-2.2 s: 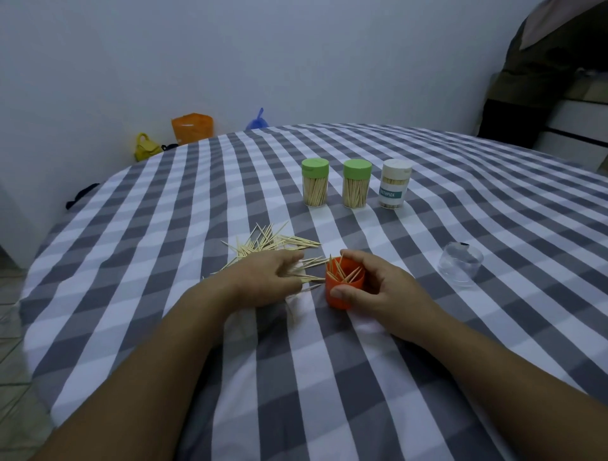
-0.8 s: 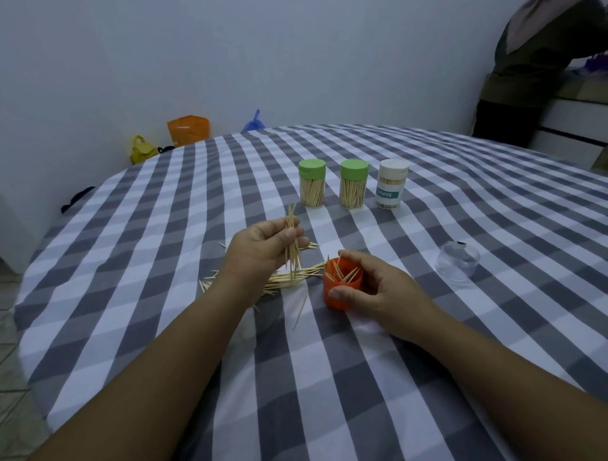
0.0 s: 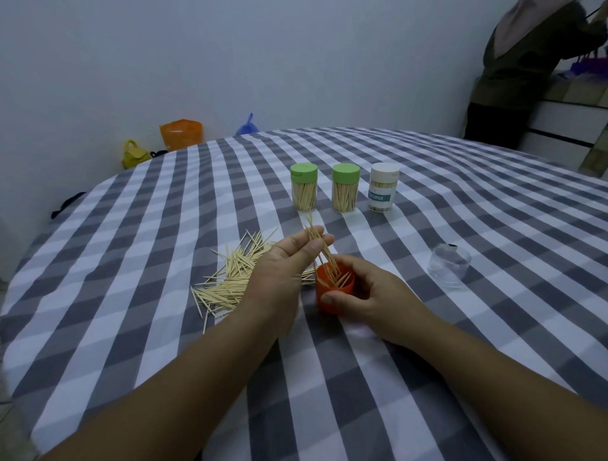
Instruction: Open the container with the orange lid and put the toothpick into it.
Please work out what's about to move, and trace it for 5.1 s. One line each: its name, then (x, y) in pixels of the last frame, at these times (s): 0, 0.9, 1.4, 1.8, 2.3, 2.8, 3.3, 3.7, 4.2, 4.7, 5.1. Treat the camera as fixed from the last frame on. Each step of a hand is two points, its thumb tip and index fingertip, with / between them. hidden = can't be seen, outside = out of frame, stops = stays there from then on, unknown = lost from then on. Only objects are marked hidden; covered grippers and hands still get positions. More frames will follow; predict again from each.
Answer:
orange toothpick container: (334, 289) (334, 289) (338, 290) (345, 289) (360, 286) (361, 287) (356, 286) (350, 287) (354, 287) (358, 287) (329, 295)
bunch of toothpicks: hidden hidden (297, 279) (308, 274) (313, 284) (311, 285) (305, 257) (327, 246) hidden hidden hidden
left hand: (323, 241)/(327, 230) (325, 254)/(331, 242) (314, 244)/(319, 250) (317, 274)/(322, 268) (321, 289)/(330, 258) (309, 277)/(309, 274) (309, 252)/(312, 232) (323, 232)/(321, 223) (319, 238)/(328, 237) (332, 309)/(319, 314) (292, 296)/(288, 289)
right hand: (321, 295)/(325, 251) (322, 295)/(326, 248) (326, 297)/(329, 250) (334, 298)/(333, 252) (354, 298)/(347, 252) (355, 296)/(347, 251) (345, 291)/(346, 247) (339, 291)/(340, 247) (343, 293)/(343, 247) (346, 293)/(346, 247) (317, 300)/(317, 252)

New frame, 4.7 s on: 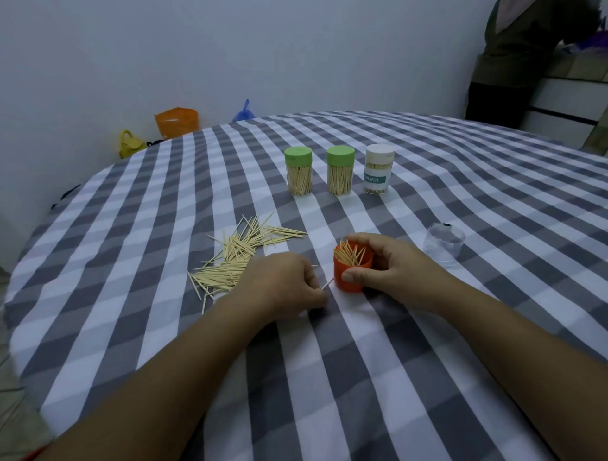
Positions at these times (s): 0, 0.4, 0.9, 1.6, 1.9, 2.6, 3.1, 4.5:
orange toothpick container: (352, 267) (323, 276) (315, 275) (327, 267) (330, 265) (330, 266) (331, 267) (346, 263)
bunch of toothpicks: hidden hidden (244, 272) (275, 238) (279, 203) (314, 227) hidden hidden
left hand: (327, 289)/(314, 294) (288, 277)/(284, 272) (247, 291)/(257, 247) (271, 236)/(282, 220) (286, 198)/(291, 186) (313, 217)/(323, 207) (322, 219)/(334, 207) (292, 263)/(291, 263)
right hand: (340, 273)/(340, 229) (311, 280)/(311, 234) (304, 280)/(305, 235) (314, 273)/(322, 229) (318, 268)/(326, 225) (317, 267)/(324, 224) (317, 268)/(319, 230) (334, 266)/(334, 227)

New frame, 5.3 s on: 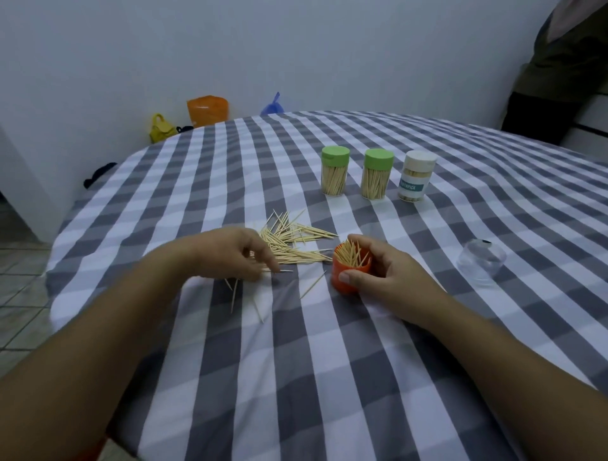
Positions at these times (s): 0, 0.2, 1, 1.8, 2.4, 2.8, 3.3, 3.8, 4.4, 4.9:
bunch of toothpicks: hidden hidden (251, 252) (268, 239) (278, 223) (298, 200) (343, 225) hidden hidden hidden
left hand: (268, 275)/(283, 272) (235, 293)/(266, 295) (257, 264)/(260, 237) (247, 241)/(263, 226) (268, 229)/(276, 236) (303, 205)/(313, 211) (350, 223)/(363, 224) (366, 230)/(374, 212) (332, 219)/(334, 217) (313, 259)/(312, 257)
right hand: (338, 271)/(346, 228) (338, 272)/(345, 228) (340, 271)/(347, 227) (339, 273)/(346, 227) (339, 272)/(346, 227) (339, 272)/(347, 227) (339, 272)/(346, 230) (344, 275)/(342, 241) (347, 282)/(351, 235) (348, 279)/(355, 230)

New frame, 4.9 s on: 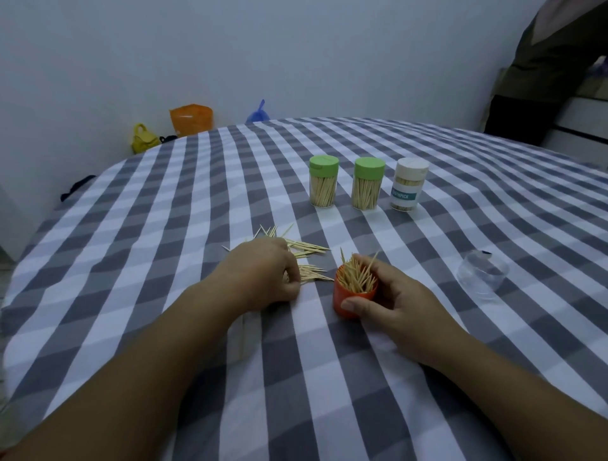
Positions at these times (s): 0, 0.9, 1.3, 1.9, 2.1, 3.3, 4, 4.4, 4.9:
bunch of toothpicks: (306, 273) (305, 268) (316, 262) (310, 220) (329, 216) (352, 273) hidden hidden hidden
left hand: (305, 279)/(303, 275) (298, 262)/(312, 241) (294, 269)/(314, 229) (309, 212)/(312, 194) (328, 208)/(328, 183) (364, 246)/(370, 240) (362, 253)/(368, 237) (363, 255)/(366, 221) (306, 272)/(315, 244)
right hand: (343, 303)/(349, 247) (342, 301)/(347, 249) (342, 302)/(349, 248) (338, 297)/(347, 244) (337, 297)/(346, 245) (340, 298)/(344, 249) (339, 299)/(341, 254) (339, 298)/(340, 257) (343, 296)/(352, 244)

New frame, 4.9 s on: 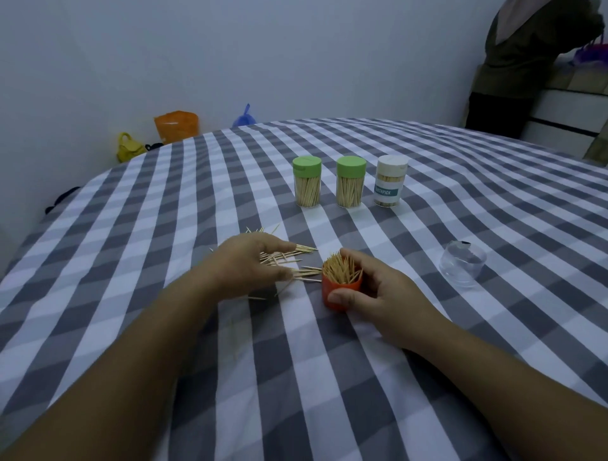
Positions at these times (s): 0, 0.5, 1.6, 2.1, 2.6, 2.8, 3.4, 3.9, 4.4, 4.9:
bunch of toothpicks: (285, 253) (285, 252) (302, 226) (340, 259) (342, 252) (346, 249) (328, 247) (328, 245) hidden hidden
left hand: (293, 270)/(301, 243) (285, 253)/(295, 235) (304, 220)/(312, 216) (337, 234)/(352, 226) (366, 258)/(356, 212) (360, 247)/(363, 212) (322, 224)/(333, 222) (317, 216)/(327, 215) (325, 235)/(333, 238) (299, 263)/(316, 247)
right hand: (329, 292)/(337, 242) (328, 292)/(338, 241) (327, 295)/(335, 243) (327, 294)/(329, 260) (328, 290)/(330, 256) (329, 291)/(330, 255) (326, 293)/(333, 244) (326, 292)/(333, 244) (327, 293)/(331, 245) (337, 293)/(341, 240)

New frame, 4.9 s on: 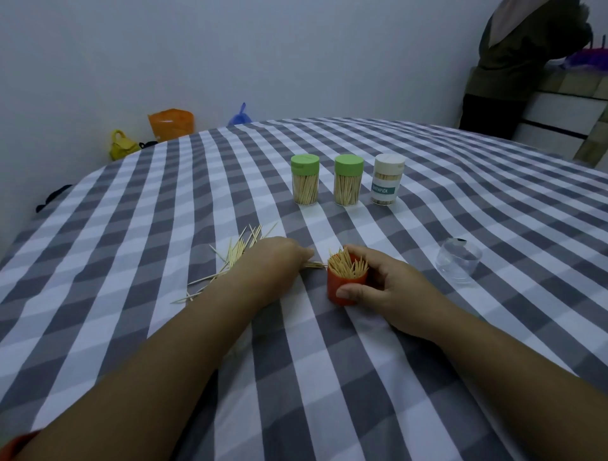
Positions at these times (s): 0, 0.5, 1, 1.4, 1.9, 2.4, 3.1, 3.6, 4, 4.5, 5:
orange toothpick container: (347, 281) (347, 281) (346, 282) (345, 282) (349, 282) (326, 288) (321, 291) stops
bunch of toothpicks: (310, 264) (308, 252) (291, 219) (339, 251) hidden hidden hidden hidden hidden hidden hidden
bunch of toothpicks: hidden hidden hidden (207, 289) (207, 289) (212, 289) (220, 288) (217, 289) (231, 270) (247, 254) (261, 248)
left hand: (297, 260)/(314, 244) (299, 248)/(309, 238) (293, 211)/(303, 204) (339, 238)/(353, 235) (352, 240)/(342, 214) (243, 285)/(266, 291) (230, 291)/(228, 291) (218, 297)/(226, 295) (244, 282)/(239, 254) (243, 260)/(251, 247) (263, 247)/(252, 252)
right hand: (336, 289)/(340, 237) (337, 288)/(340, 237) (334, 287)/(338, 237) (334, 286)/(335, 239) (332, 284)/(329, 248) (314, 293)/(320, 240) (311, 299)/(317, 245) stops

